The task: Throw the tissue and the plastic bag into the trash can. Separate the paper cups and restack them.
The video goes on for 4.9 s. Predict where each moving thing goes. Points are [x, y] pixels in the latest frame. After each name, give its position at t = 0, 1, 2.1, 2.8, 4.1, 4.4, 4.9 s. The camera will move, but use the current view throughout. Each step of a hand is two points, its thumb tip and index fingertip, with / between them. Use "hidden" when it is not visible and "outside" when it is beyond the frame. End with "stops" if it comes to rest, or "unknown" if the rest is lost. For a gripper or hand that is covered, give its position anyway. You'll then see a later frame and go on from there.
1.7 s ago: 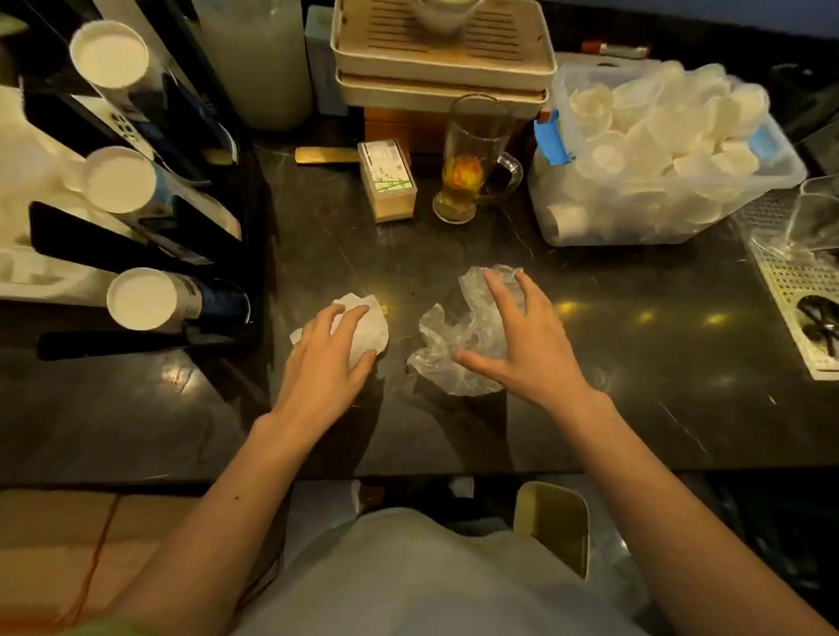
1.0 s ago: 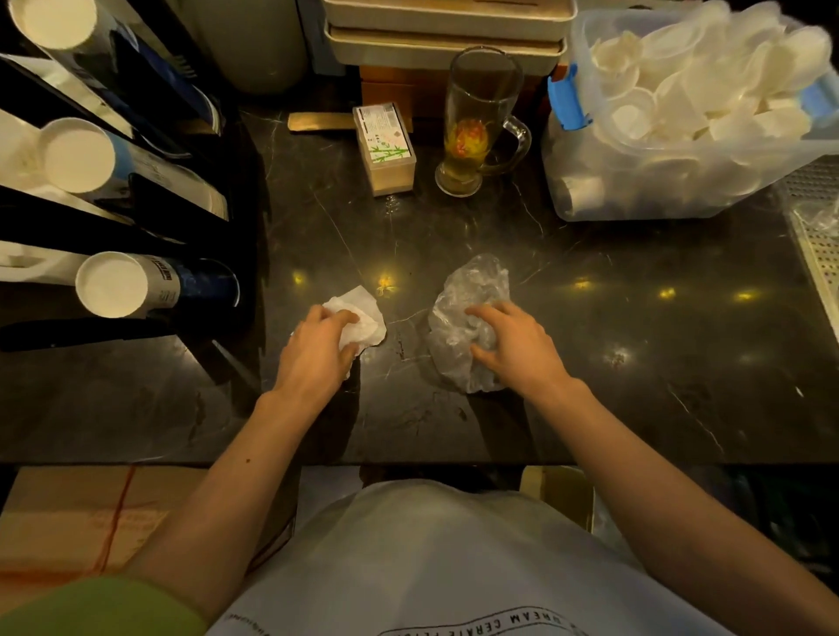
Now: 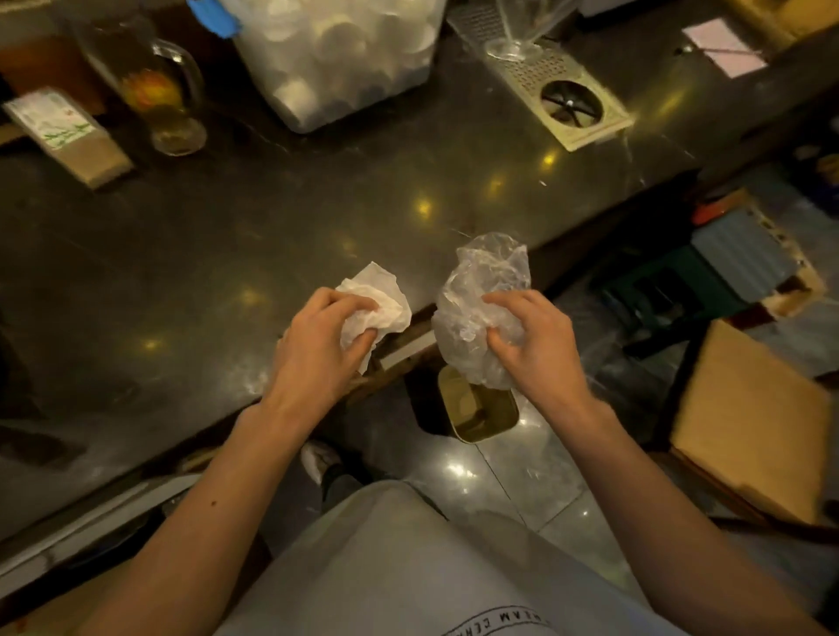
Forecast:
crumpled white tissue: [375, 303] [523, 359] [464, 394] [461, 390] [502, 406] stops
clear plastic bag: [480, 308] [587, 385] [489, 398] [485, 393] [622, 408] [622, 408] hidden
left hand: [384, 333]/[384, 305] [526, 374]/[521, 361] [470, 402]/[462, 394] [468, 399]/[456, 385] [660, 331]/[637, 305] [808, 286]/[786, 248] outside
right hand: [493, 331]/[491, 302] [591, 405]/[585, 385] [499, 411]/[490, 395] [484, 412]/[484, 392] [683, 318]/[686, 282] [836, 288]/outside outside

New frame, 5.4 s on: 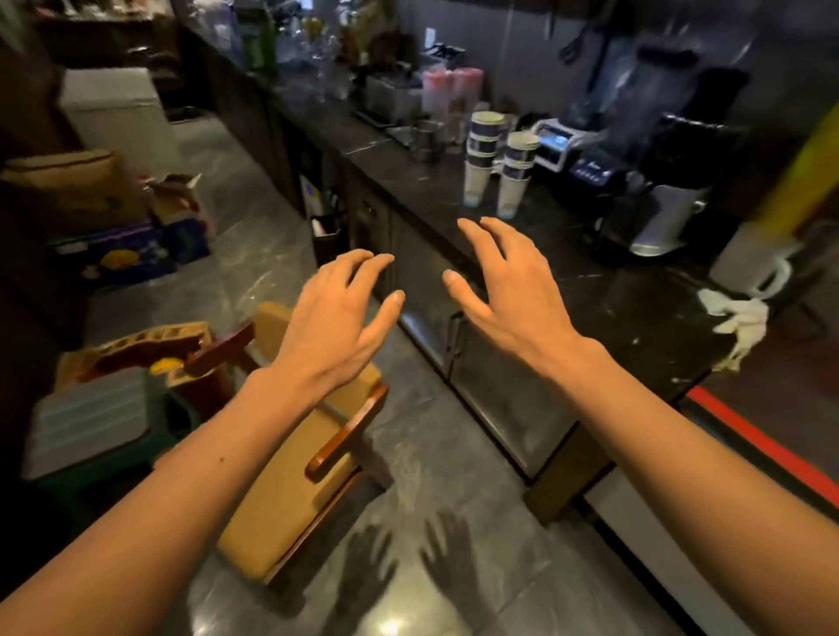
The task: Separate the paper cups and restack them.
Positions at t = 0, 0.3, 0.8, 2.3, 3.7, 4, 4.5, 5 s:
white paper cup: [522, 142] [522, 142] [522, 142] [518, 124] [544, 153] [544, 154] [524, 102] [524, 102]
blue paper cup: [519, 155] [519, 155] [519, 155] [519, 155] [519, 155] [519, 155] [521, 141] [563, 114]
left hand: [404, 289]/[391, 256] [500, 224]/[489, 198] [484, 174]/[479, 161] [520, 158]/[516, 142] [520, 166]/[518, 150] [521, 169]/[518, 151] stops
right hand: [458, 270]/[476, 221] [549, 218]/[568, 179] [519, 175]/[533, 151] [513, 142]/[538, 134] [551, 189]/[581, 194] [546, 195]/[588, 196] [512, 151]/[543, 140] [567, 134]/[607, 125]

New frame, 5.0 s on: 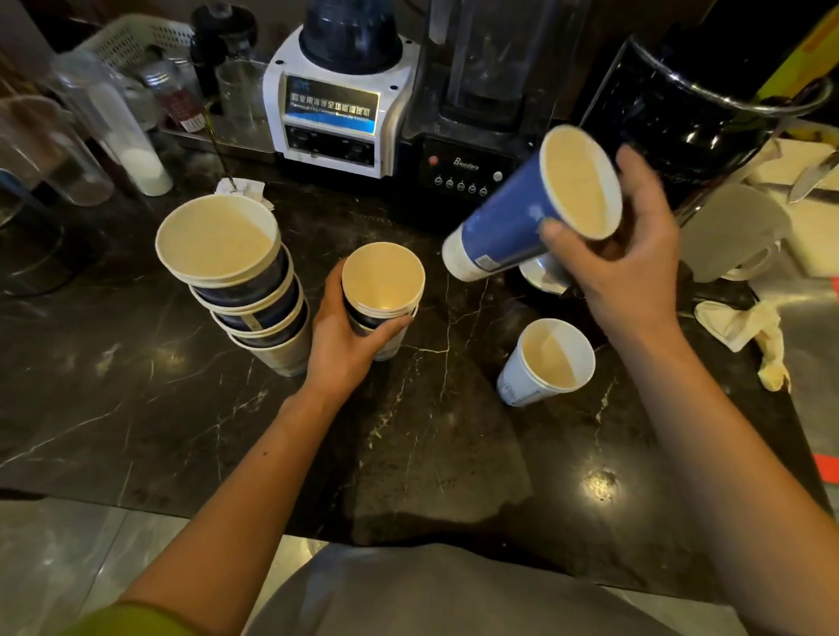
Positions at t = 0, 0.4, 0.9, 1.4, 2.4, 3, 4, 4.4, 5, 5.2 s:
blue paper cup: [531, 210] [485, 315] stops
white paper cup: [383, 279] [383, 279] [381, 282] [425, 219] [551, 360] [561, 354] hidden hidden hidden hidden
white paper cup: hidden hidden hidden [379, 283] [379, 283] [388, 279] [547, 365] [566, 363] stops
blue paper cup: [375, 319] [375, 319] [375, 319] [375, 319] [375, 319] [375, 319] [375, 319] [384, 302] [546, 243] [515, 279]
white paper cup: [387, 346] [387, 346] [387, 346] [387, 346] [387, 346] [387, 346] [387, 346] [387, 346] [387, 346] [390, 323]
left hand: [406, 319]/[350, 258] [407, 320]/[351, 259] [410, 323]/[358, 262] [405, 323]/[357, 259] [404, 324]/[353, 261] [409, 329]/[365, 266] [411, 336]/[359, 271] [412, 349]/[366, 283] stops
right hand: [531, 239]/[602, 170] [478, 339]/[507, 260] [403, 320]/[395, 310] [478, 213]/[472, 209] [522, 347]/[522, 323] [408, 290]/[406, 296] [527, 350]/[526, 326] [396, 324]/[396, 322] [594, 246]/[589, 242] [532, 306]/[527, 300]

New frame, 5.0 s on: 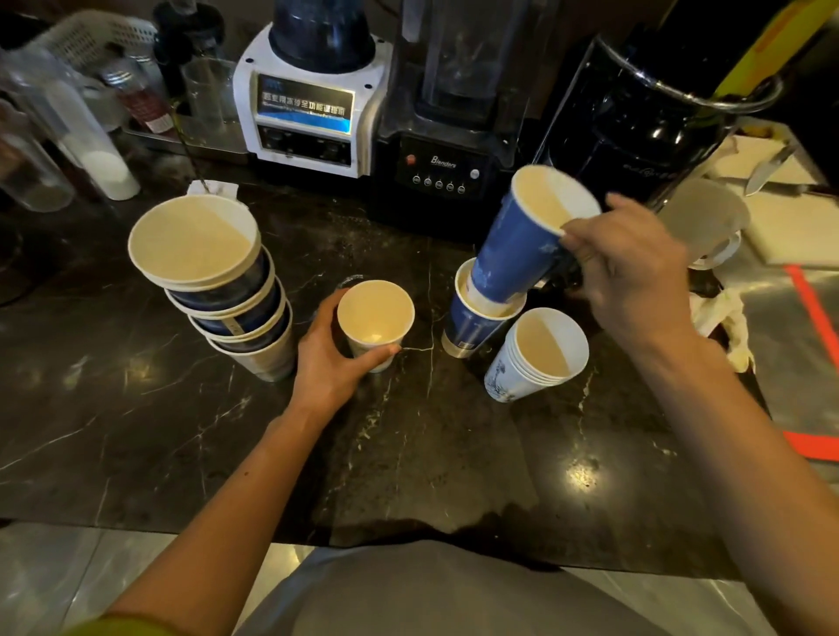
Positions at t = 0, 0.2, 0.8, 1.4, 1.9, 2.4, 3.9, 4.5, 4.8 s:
blue paper cup: [527, 236] [498, 273] [494, 286] stops
white paper cup: [375, 323] [376, 322] [426, 308] [597, 259] [560, 344] [551, 351] [551, 351] [551, 351] hidden
white paper cup: [194, 241] [194, 241] [194, 241] [194, 241] [194, 241] [211, 230] [505, 177] [590, 251] [588, 307]
blue paper cup: [224, 292] [224, 292] [224, 292] [224, 292] [224, 284] [224, 276] [385, 294] [393, 300] [393, 300]
blue paper cup: [240, 321] [240, 321] [240, 321] [240, 321] hidden hidden [389, 352] [386, 359] [386, 359]
blue paper cup: [253, 342] [253, 342] [253, 342] [253, 342] [261, 336] [268, 331] [389, 373] [395, 376] [395, 376]
white paper cup: [267, 365] [267, 365] [267, 365] [267, 365] [267, 365] [272, 365] [381, 395] stops
left hand: [393, 348]/[351, 287] [394, 349]/[350, 287] [445, 333]/[403, 254] [408, 288]/[364, 217] [338, 255]/[265, 152] [283, 287]/[157, 200] [404, 327]/[356, 252] [403, 333]/[350, 258] [402, 334]/[350, 258]
right hand: [573, 238]/[567, 234] [515, 299]/[509, 293] [458, 328]/[446, 314] [640, 281]/[634, 271] [570, 368]/[559, 370] [535, 379]/[532, 343] [596, 150]/[578, 149] [648, 247]/[640, 246] [613, 317]/[603, 312]

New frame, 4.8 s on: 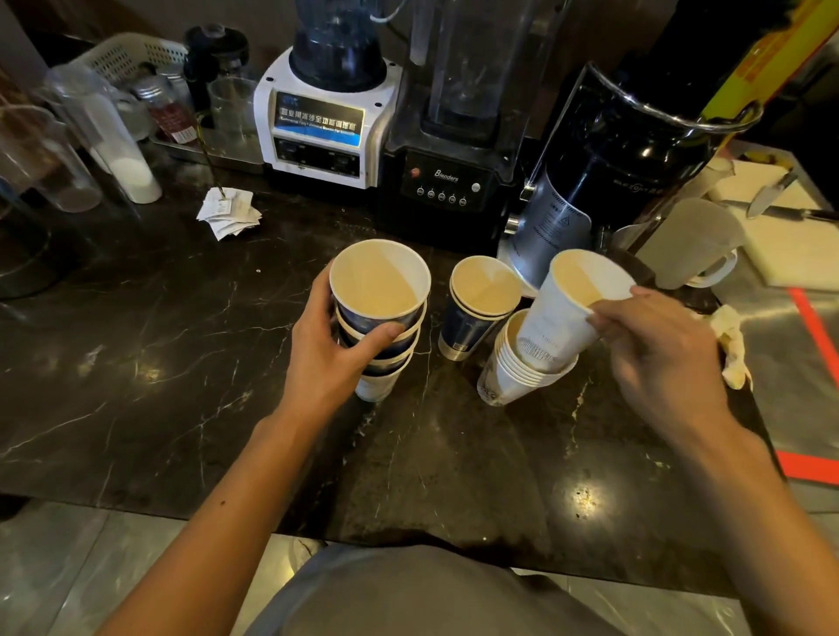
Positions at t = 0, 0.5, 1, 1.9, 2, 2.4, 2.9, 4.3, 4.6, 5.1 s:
white paper cup: [570, 308] [554, 320] [533, 335] [533, 335] [533, 335] [533, 335] hidden hidden hidden hidden
blue paper cup: [379, 288] [379, 288] [491, 165] [485, 281] [485, 281] [485, 281] [485, 281] hidden hidden hidden
white paper cup: hidden hidden [384, 305] [382, 306] [380, 305] [509, 227] [559, 318] hidden [515, 327] [515, 327]
blue paper cup: [381, 344] [381, 344] [381, 344] [381, 344] [381, 344] [381, 344] [381, 344] [482, 273] [486, 280] [486, 280]
white paper cup: hidden hidden hidden hidden hidden hidden hidden [384, 329] [381, 328] [456, 247]
left hand: [394, 328]/[349, 256] [399, 348]/[360, 275] [393, 350]/[358, 279] [396, 350]/[361, 281] [397, 346]/[361, 280] [390, 349]/[358, 282] [391, 351]/[360, 283] [402, 373]/[359, 295] [400, 374]/[363, 300] [400, 379]/[362, 302]
right hand: [596, 320]/[588, 315] [447, 327]/[440, 277] [546, 185]/[541, 173] [402, 337]/[388, 337] [408, 335]/[395, 336] [613, 209]/[600, 207] [594, 334]/[580, 332] [459, 311]/[452, 278] [401, 362]/[391, 361] [511, 253]/[501, 247]

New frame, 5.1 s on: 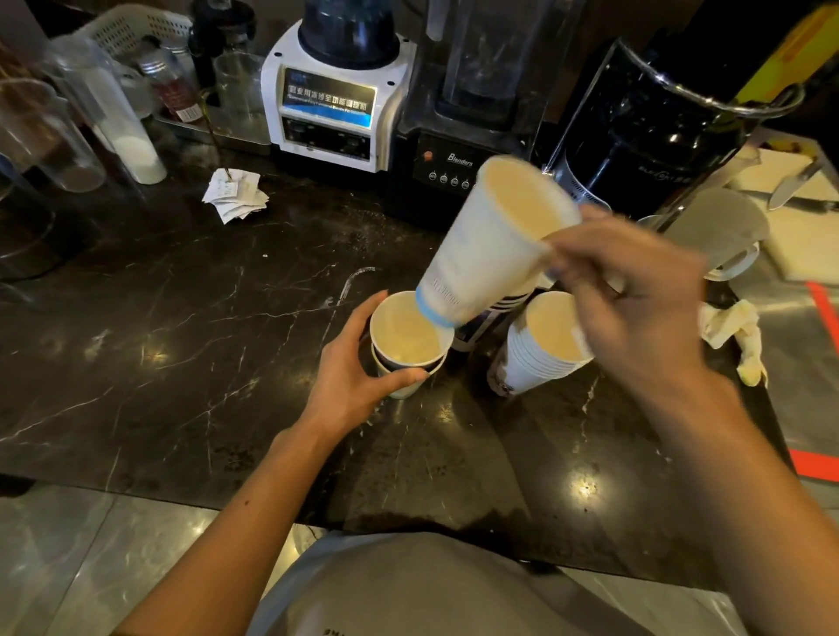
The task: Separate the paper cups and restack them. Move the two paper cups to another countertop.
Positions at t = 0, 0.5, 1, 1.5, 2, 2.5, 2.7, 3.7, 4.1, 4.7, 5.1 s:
white paper cup: [496, 243] [598, 313] [582, 339] [582, 339] [582, 339] [582, 339] hidden hidden hidden hidden hidden
blue paper cup: [410, 334] [410, 334] [434, 348] [577, 175] [522, 274] [546, 280] [546, 280] [546, 280] [541, 281] [592, 330] [777, 444]
white paper cup: [404, 387] [404, 387] [404, 387] [422, 353] [418, 310] [618, 222] [648, 274] [570, 338] [568, 334] [654, 357] outside
left hand: [424, 374]/[389, 293] [434, 378]/[405, 296] [436, 392]/[405, 316] [432, 387]/[403, 312] [432, 349]/[382, 256] [599, 281]/[554, 160] [630, 322]/[604, 212] [506, 353]/[459, 260] [511, 333]/[471, 271] [545, 383]/[501, 308] [692, 501]/[670, 407]
right hand: [556, 251]/[545, 245] [619, 340]/[604, 334] [445, 380]/[435, 358] [625, 184]/[615, 176] [516, 313]/[503, 297] [617, 335]/[637, 304] [565, 396]/[596, 338] [529, 384]/[574, 332] [532, 383]/[569, 334] [595, 406]/[639, 363] [747, 565]/[821, 552]

